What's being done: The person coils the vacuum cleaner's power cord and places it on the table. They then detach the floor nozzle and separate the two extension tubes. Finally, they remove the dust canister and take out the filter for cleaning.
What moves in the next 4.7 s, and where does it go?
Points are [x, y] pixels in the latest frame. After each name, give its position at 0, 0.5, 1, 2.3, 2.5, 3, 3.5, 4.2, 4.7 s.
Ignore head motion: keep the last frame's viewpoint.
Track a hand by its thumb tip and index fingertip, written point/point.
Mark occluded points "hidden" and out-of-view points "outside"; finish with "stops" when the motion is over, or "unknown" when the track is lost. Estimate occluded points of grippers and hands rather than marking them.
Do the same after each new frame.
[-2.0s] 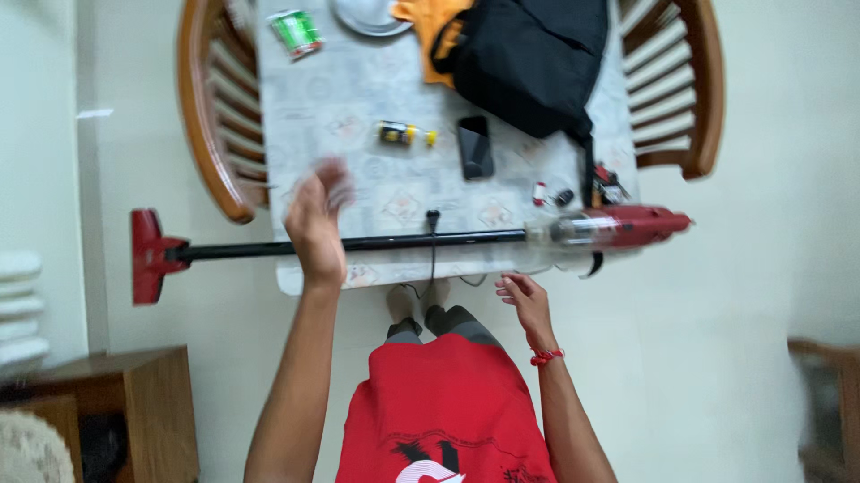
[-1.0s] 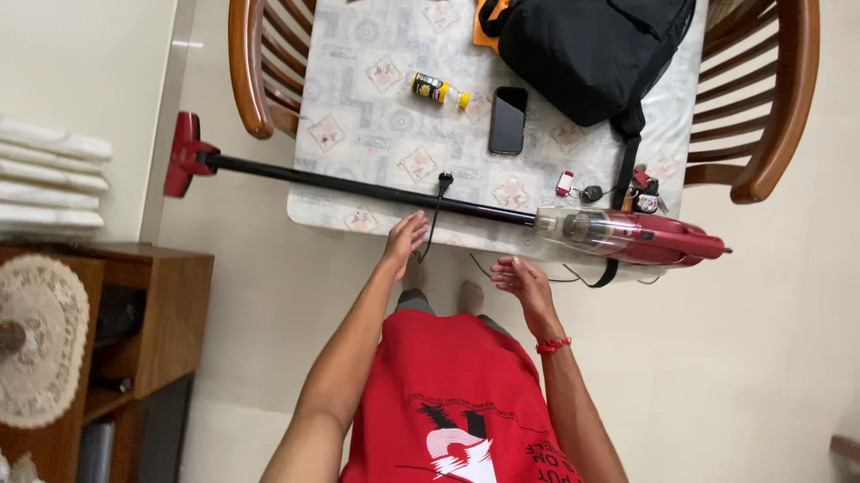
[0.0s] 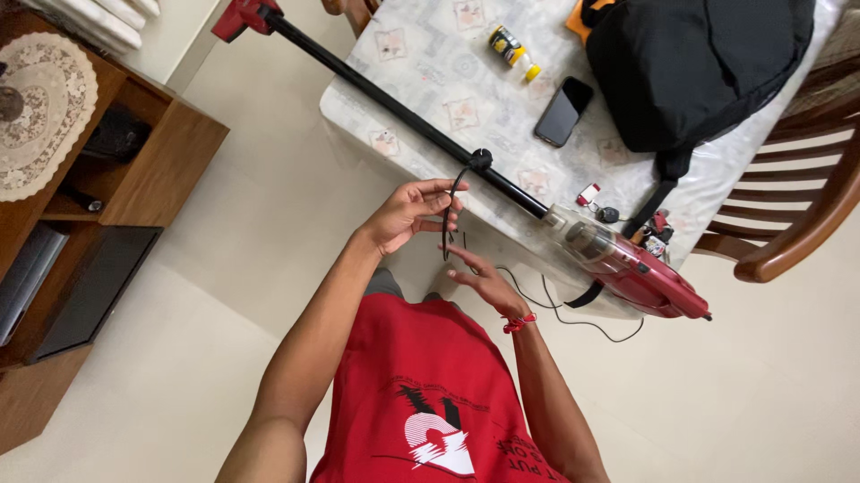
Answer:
black power cord with plug: [446, 221] [338, 209] [340, 179] [401, 190] [411, 200] [424, 205] [414, 180] [343, 116] [380, 178]
left hand: [447, 198]/[464, 186] [319, 144]/[345, 134] [282, 120]/[323, 114] [376, 177]/[398, 174] [399, 181]/[419, 179] [420, 185]/[440, 187] [395, 150]/[423, 136] [306, 71]/[328, 58] [362, 144]/[385, 140]
right hand: [450, 275]/[442, 248] [429, 247]/[428, 233] [336, 219]/[330, 192] [418, 186]/[429, 177] [413, 190]/[425, 180] [416, 205]/[428, 192] [474, 222]/[421, 213] [448, 247]/[448, 238] [478, 244]/[485, 246]

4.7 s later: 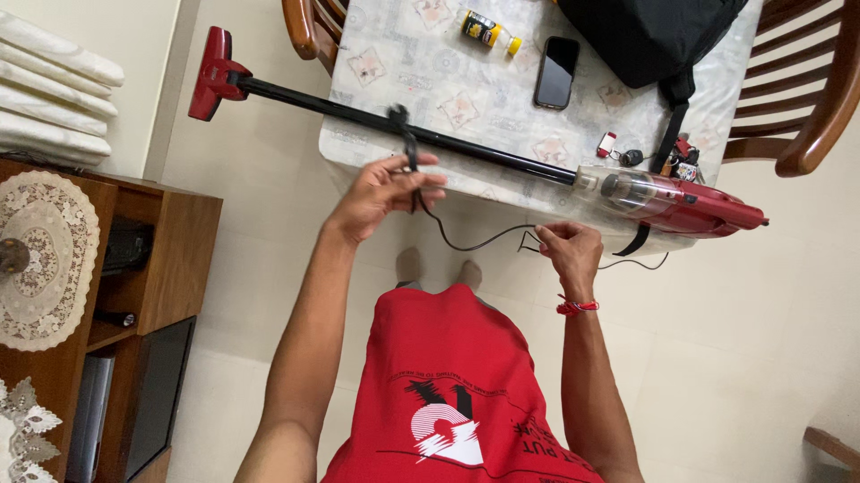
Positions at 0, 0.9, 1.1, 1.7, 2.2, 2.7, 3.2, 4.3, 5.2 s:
black power cord with plug: [422, 199] [489, 213] [487, 210] [483, 202] [481, 200] [470, 199] [347, 149] [485, 205] [383, 150]
left hand: [418, 174]/[433, 162] [484, 207]/[504, 194] [478, 197]/[500, 185] [491, 198]/[500, 190] [487, 193]/[504, 181] [473, 177]/[490, 150] [334, 103]/[352, 74] [481, 175]/[506, 170] [379, 130]/[404, 97]
right hand: [540, 229]/[545, 228] [501, 230]/[503, 218] [496, 240]/[492, 229] [498, 238]/[495, 227] [495, 232]/[496, 217] [484, 245]/[481, 243] [516, 254]/[511, 256] [504, 237]/[502, 219] [519, 256]/[514, 258]

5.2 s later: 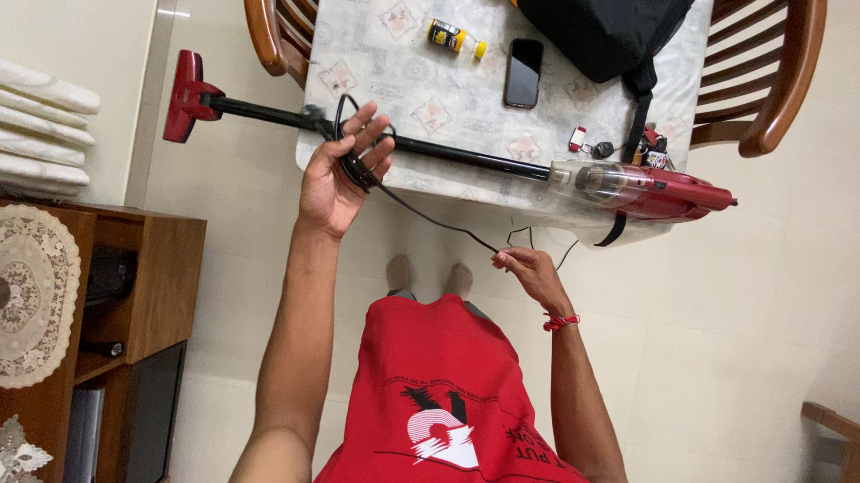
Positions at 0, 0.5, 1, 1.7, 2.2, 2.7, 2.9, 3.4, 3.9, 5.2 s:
black power cord with plug: [355, 161] [411, 219] [472, 238] [464, 230] [463, 239] [446, 215] [385, 178] [387, 194] [466, 231] [397, 180]
left hand: [347, 141]/[369, 108] [417, 203]/[443, 191] [475, 218]/[493, 206] [454, 217]/[483, 210] [448, 232]/[493, 201] [439, 198]/[461, 153] [369, 150]/[386, 99] [388, 186]/[407, 136] [479, 230]/[502, 207] [360, 134]/[415, 121]
right hand: [499, 257]/[495, 259] [525, 226]/[526, 229] [500, 224]/[504, 213] [486, 245]/[500, 201] [483, 233]/[483, 197] [485, 255]/[453, 265] [486, 258]/[478, 278] [536, 223]/[527, 232] [535, 214]/[526, 214] [491, 268]/[485, 271]

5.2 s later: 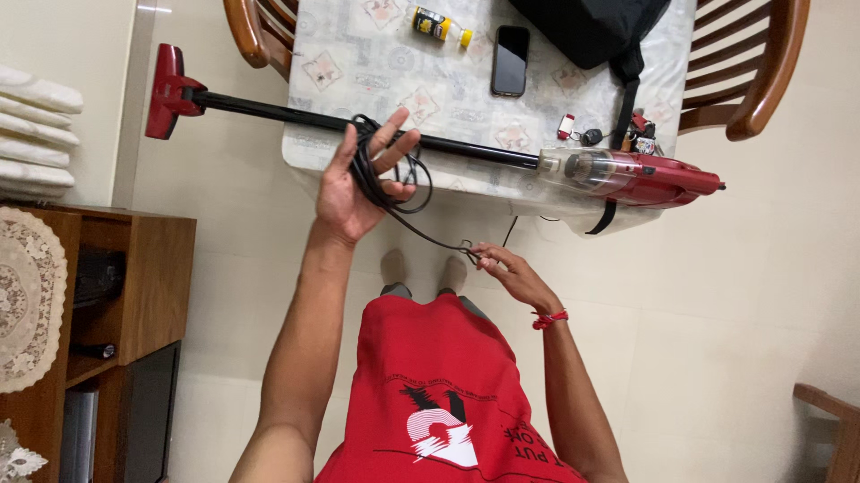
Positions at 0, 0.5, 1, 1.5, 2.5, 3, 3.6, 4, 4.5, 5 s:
black power cord with plug: [383, 174] [413, 225] [459, 234] [435, 190] [333, 156] [444, 229] [441, 207] [411, 201] [434, 212] [445, 210]
left hand: [342, 128]/[398, 114] [407, 188]/[454, 186] [455, 202]/[480, 198] [420, 164]/[437, 134] [325, 144]/[352, 109] [457, 210]/[476, 209] [443, 177]/[470, 177] [408, 173]/[436, 171] [433, 188]/[461, 178] [436, 187]/[463, 158]
right hand: [482, 261]/[475, 265] [505, 223]/[505, 237] [472, 243]/[474, 229] [493, 240]/[464, 249] [502, 244]/[494, 247] [502, 222]/[494, 223] [520, 236]/[516, 209] [559, 213]/[535, 216] [498, 243]/[489, 227] [453, 274]/[492, 194]

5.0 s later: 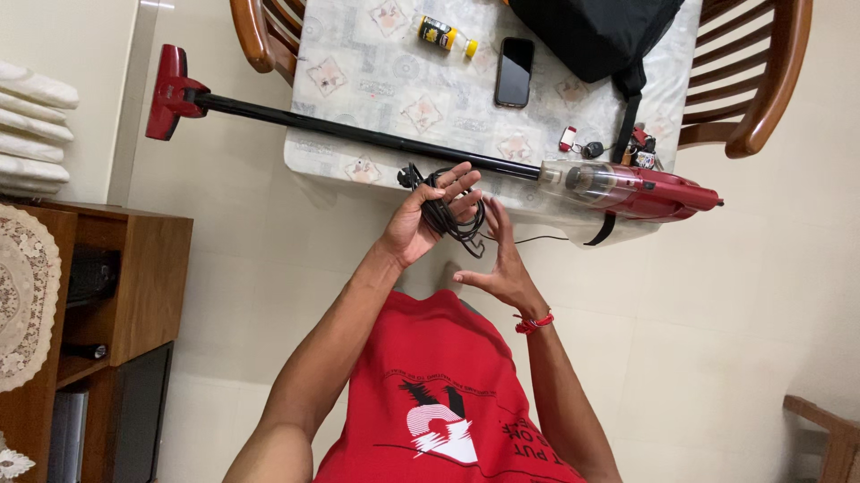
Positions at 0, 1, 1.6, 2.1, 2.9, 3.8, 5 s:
black power cord with plug: [447, 215] [453, 218] [345, 157] [351, 169] [435, 228] [452, 208] [369, 173]
left hand: [439, 191]/[466, 164] [451, 196]/[470, 147] [322, 132]/[332, 65] [338, 146]/[351, 90] [450, 216]/[476, 208] [452, 190]/[462, 149] [366, 160]/[393, 124]
right hand: [455, 278]/[494, 199] [485, 229]/[461, 226] [529, 222]/[478, 233] [497, 271]/[493, 275] [514, 224]/[508, 217] [482, 252]/[475, 249] [501, 238]/[496, 236]

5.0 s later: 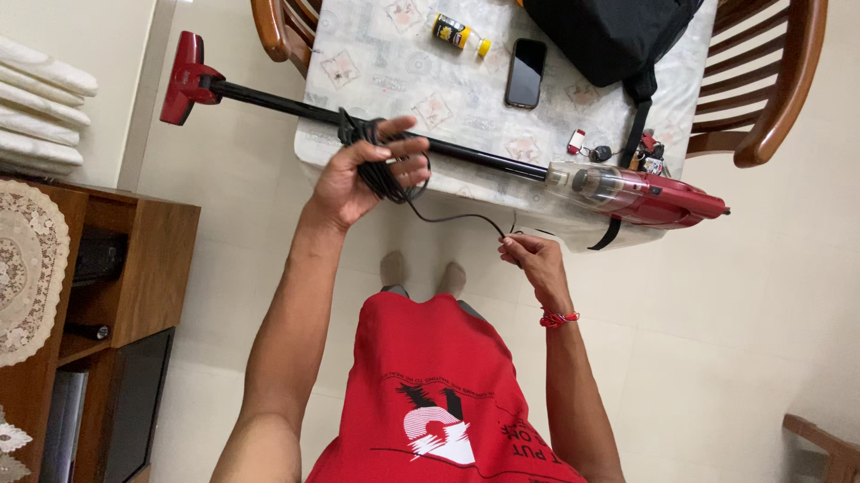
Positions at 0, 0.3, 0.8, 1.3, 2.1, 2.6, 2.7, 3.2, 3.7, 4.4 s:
black power cord with plug: [382, 166] [422, 206] [476, 246] [483, 220] [406, 156] [383, 166] [389, 177] [465, 230] [482, 220] [471, 204]
left hand: [381, 152]/[409, 119] [436, 196]/[467, 172] [487, 229]/[503, 215] [497, 197]/[505, 174] [398, 122]/[409, 84] [378, 139]/[394, 102] [396, 159]/[416, 122] [489, 223]/[509, 216] [489, 192]/[505, 183] [494, 200]/[485, 151]
right hand: [508, 239]/[503, 237] [521, 228]/[517, 228] [531, 224]/[528, 216] [501, 241]/[497, 226] [513, 245]/[507, 245] [516, 243]/[519, 252] [521, 238]/[520, 249] [539, 223]/[527, 232] [507, 246]/[498, 236] [497, 256]/[484, 243]

